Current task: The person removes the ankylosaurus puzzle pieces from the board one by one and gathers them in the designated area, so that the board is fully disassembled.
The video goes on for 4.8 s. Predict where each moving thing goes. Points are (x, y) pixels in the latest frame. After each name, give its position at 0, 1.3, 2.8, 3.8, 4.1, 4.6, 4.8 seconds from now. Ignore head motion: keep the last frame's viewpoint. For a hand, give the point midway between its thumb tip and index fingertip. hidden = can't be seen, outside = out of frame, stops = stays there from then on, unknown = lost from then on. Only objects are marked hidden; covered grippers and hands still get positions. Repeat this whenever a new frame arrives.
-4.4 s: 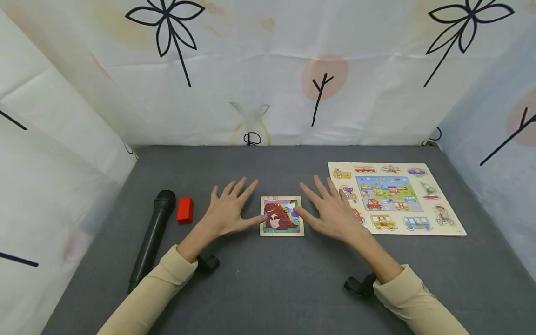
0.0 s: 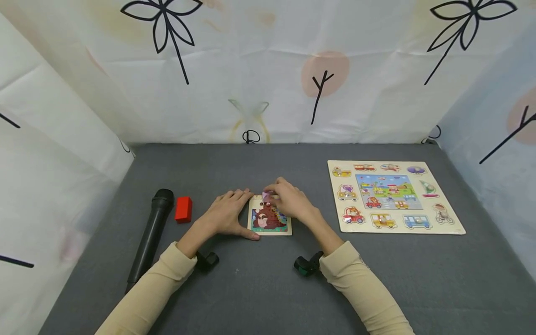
purple and red corner puzzle piece: (268, 196) (294, 186) stops
right hand: (264, 196) (293, 185) (283, 188) (259, 206) stops

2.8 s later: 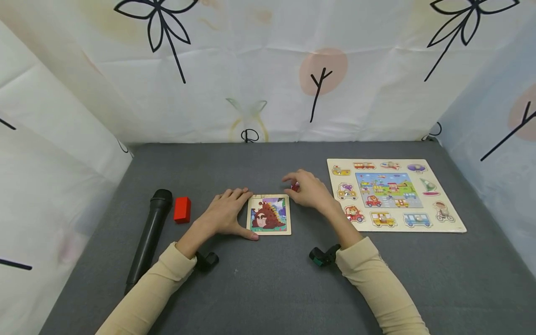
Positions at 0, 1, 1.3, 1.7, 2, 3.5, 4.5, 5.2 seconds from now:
right hand: (282, 187) (258, 206) (258, 207) (258, 208) (258, 208) (258, 208) (259, 205) (262, 204)

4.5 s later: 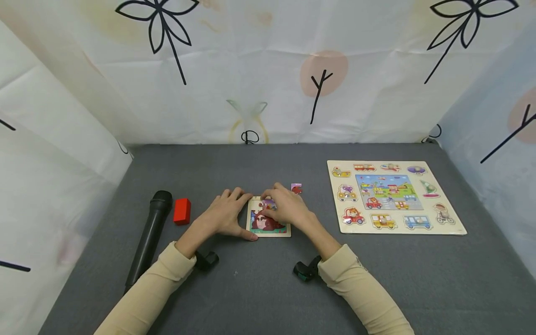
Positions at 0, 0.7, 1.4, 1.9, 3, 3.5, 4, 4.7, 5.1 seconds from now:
purple and red spiky edge puzzle piece: (268, 204) (268, 203) (268, 203) (270, 200) (301, 189) (310, 188) stops
right hand: (259, 207) (262, 206) (262, 205) (264, 202) (294, 192) (307, 189) stops

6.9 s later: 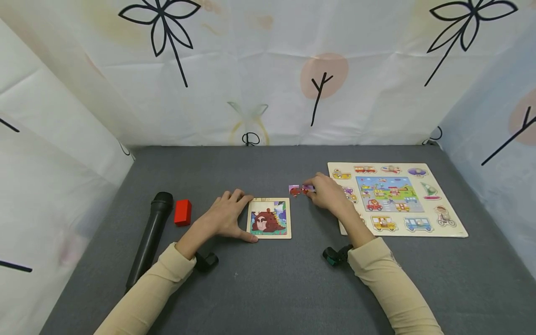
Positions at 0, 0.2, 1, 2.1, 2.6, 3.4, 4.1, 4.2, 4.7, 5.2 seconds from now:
right hand: (305, 189) (304, 190) (306, 190) (290, 191) (282, 198) (275, 214) (275, 214) (274, 214) (273, 209) (274, 208)

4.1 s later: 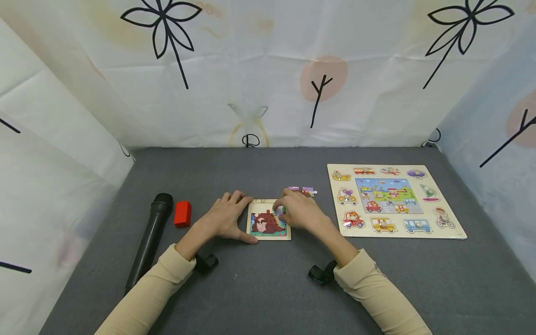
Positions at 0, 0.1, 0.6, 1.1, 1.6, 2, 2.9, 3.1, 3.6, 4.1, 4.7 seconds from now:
purple and white corner puzzle piece: (281, 209) (281, 209) (279, 208) (280, 208) (279, 208) (280, 207) (302, 196) (310, 194) (320, 191) (323, 193) (325, 193)
right hand: (275, 216) (274, 216) (273, 210) (274, 210) (276, 208) (276, 207) (298, 194) (306, 191) (317, 189) (320, 191) (323, 192)

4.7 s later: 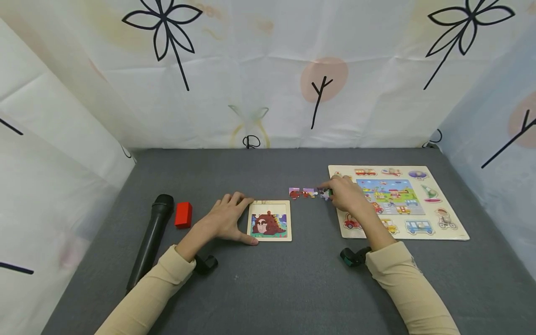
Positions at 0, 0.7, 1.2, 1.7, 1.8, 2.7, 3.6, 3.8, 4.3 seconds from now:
right hand: (324, 193) (326, 193) (317, 191) (294, 195) (290, 196) (260, 205) (253, 224) stops

